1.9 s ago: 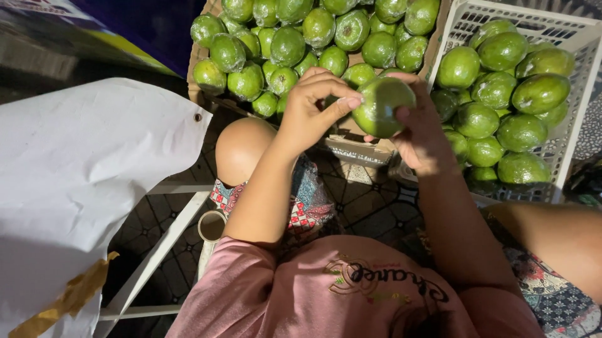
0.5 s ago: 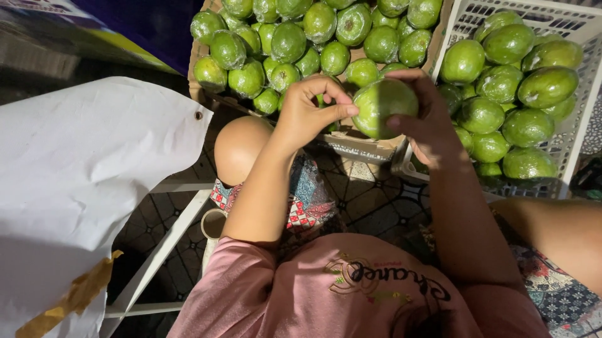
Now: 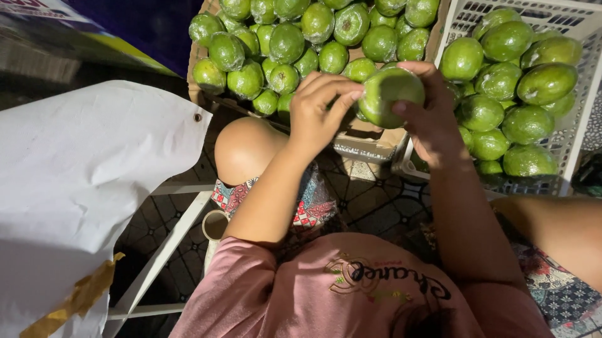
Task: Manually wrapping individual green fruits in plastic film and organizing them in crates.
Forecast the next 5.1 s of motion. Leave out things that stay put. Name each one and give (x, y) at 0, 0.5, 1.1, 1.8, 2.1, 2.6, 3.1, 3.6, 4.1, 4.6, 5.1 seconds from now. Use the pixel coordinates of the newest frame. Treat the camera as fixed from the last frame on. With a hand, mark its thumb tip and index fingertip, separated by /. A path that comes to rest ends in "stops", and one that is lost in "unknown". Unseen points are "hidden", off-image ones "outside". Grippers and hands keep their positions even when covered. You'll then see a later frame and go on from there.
large green fruit in plastic film: (391, 97) (394, 104) (341, 102) (361, 97) (360, 99) (369, 95) (374, 97) (372, 62) (356, 59) (339, 63) (331, 68)
left hand: (360, 96)/(361, 91) (360, 102)/(389, 96) (309, 107)/(348, 87) (341, 104)/(369, 82) (341, 104)/(368, 84) (348, 98)/(377, 78) (348, 102)/(389, 84) (348, 74)/(376, 57) (353, 71)/(341, 46) (329, 88)/(322, 53) (340, 96)/(318, 54)
right hand: (394, 105)/(402, 75) (389, 124)/(404, 69) outside outside outside (601, 197)/(600, 202) (581, 218)/(573, 215) outside/(594, 70) (374, 96)/(376, 65) (350, 90)/(365, 70) (341, 95)/(354, 85)

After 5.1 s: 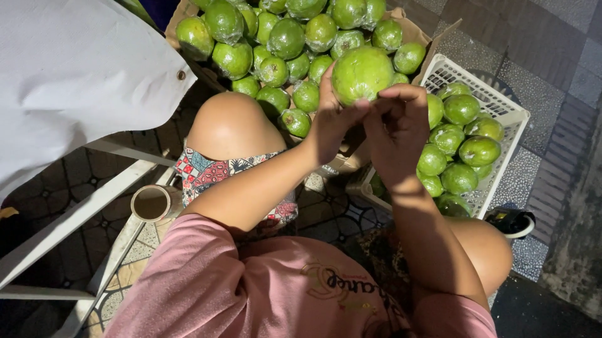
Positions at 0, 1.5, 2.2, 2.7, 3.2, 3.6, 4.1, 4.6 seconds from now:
large green fruit in plastic film: (362, 76) (346, 104) (348, 110) (342, 100) (343, 103) (340, 99) (348, 105) (344, 104)
left hand: (365, 104)/(343, 59) (328, 67)/(363, 90) (334, 82)/(350, 83) (328, 75)/(337, 71) (328, 74)/(339, 79) (325, 75)/(338, 70) (335, 81)/(348, 77) (331, 79)/(345, 76)
right hand: (367, 103)/(386, 98) (335, 139)/(369, 86) (384, 102)/(376, 111) (396, 94)/(389, 98) (377, 112)/(377, 105) (394, 114)/(399, 106) (381, 99)/(381, 114) (365, 115)/(376, 100)

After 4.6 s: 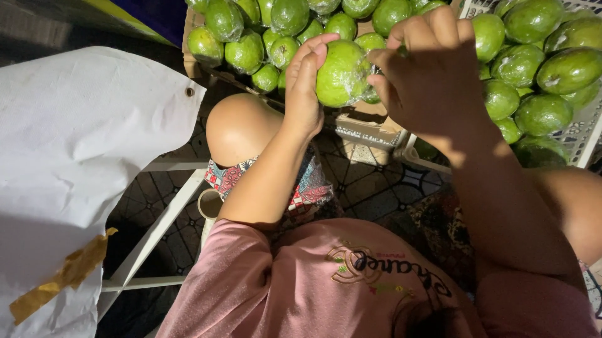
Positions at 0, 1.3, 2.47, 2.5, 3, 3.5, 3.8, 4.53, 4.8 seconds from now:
large green fruit in plastic film: (342, 73) (329, 66) (324, 59) (327, 61) (347, 76) (377, 99) (387, 125) (364, 97) (373, 100)
left hand: (319, 51)/(336, 40) (300, 51)/(317, 33) (292, 46)/(310, 28) (294, 47)/(314, 29) (325, 51)/(347, 47) (343, 89)/(370, 42) (393, 110)/(387, 104) (349, 59)/(375, 53) (352, 66)/(378, 69)
right hand: (370, 77)/(381, 56) (409, 48)/(421, 35) (395, 72)/(395, 59) (390, 82)/(390, 58) (381, 80)/(370, 74) (389, 67)/(390, 80) (391, 85)/(380, 96) (346, 132)/(348, 66) (361, 130)/(359, 74)

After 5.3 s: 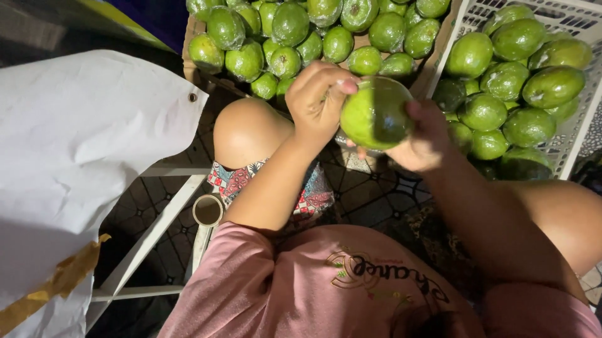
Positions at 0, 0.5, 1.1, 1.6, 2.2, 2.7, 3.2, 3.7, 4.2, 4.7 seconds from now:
large green fruit in plastic film: (376, 113) (371, 101) (394, 94) (383, 99) (383, 93) (380, 97) (376, 109) (383, 117) (391, 119) (389, 118)
left hand: (342, 81)/(352, 83) (342, 82)/(348, 85) (358, 100)/(363, 95) (358, 102)/(358, 99) (352, 98)/(353, 89) (354, 93)/(391, 89) (362, 115)/(381, 98) (373, 119)/(384, 104) (385, 121)/(390, 107) (382, 119)/(389, 108)
right hand: (406, 114)/(363, 92) (392, 120)/(375, 79) (424, 67)/(404, 69) (398, 83)/(383, 73) (389, 100)/(388, 64) (396, 126)/(388, 69) outside outside outside outside

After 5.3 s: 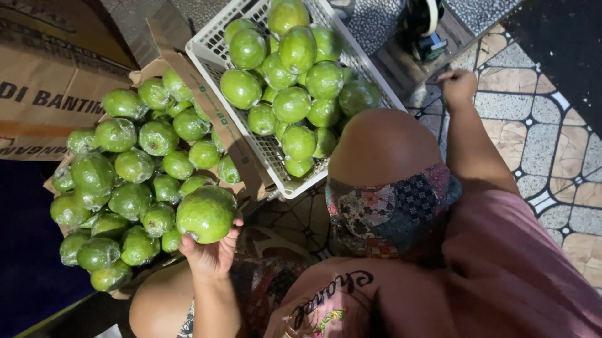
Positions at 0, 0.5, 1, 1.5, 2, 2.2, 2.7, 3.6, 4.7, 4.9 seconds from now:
large green fruit in plastic film: (206, 214) (178, 205) (109, 242) (102, 250) (109, 246) (113, 243) (111, 248) (203, 219) (322, 135) (324, 134)
left hand: (188, 237)/(210, 199) (171, 221)/(177, 192) (129, 243)/(109, 205) (118, 261)/(94, 229) (127, 258)/(98, 228) (131, 248)/(98, 231) (130, 248)/(95, 244) (183, 224)/(204, 201) (221, 223)/(241, 198) (229, 233)/(241, 217)
right hand: (448, 80)/(437, 81) (291, 50)/(286, 47) (110, 274)/(85, 260) (106, 267)/(103, 244) (117, 255)/(107, 246) (124, 247)/(110, 244) (126, 249)/(115, 240) (193, 242)/(178, 245) (323, 148)/(316, 124) (327, 147)/(322, 123)

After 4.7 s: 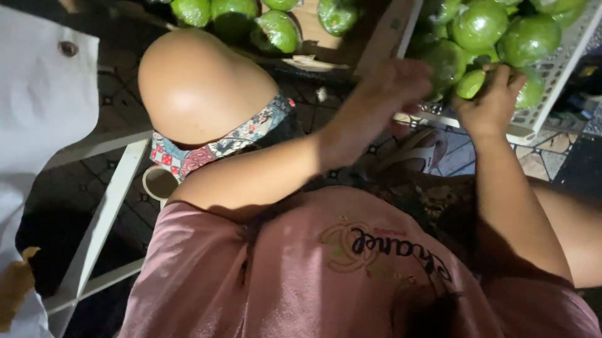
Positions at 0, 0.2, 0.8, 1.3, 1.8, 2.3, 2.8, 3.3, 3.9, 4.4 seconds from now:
green fruit with brown spot in plastic film: hidden hidden hidden hidden outside (411, 31) (414, 26) (389, 18) (411, 27) (400, 23)
left hand: (427, 84)/(431, 73) (430, 105)/(438, 98) (361, 82)/(372, 40) (258, 22)/(278, 10) outside outside/(426, 15) (391, 13)/(411, 8) (364, 7)/outside (382, 21)/outside (395, 43)/outside

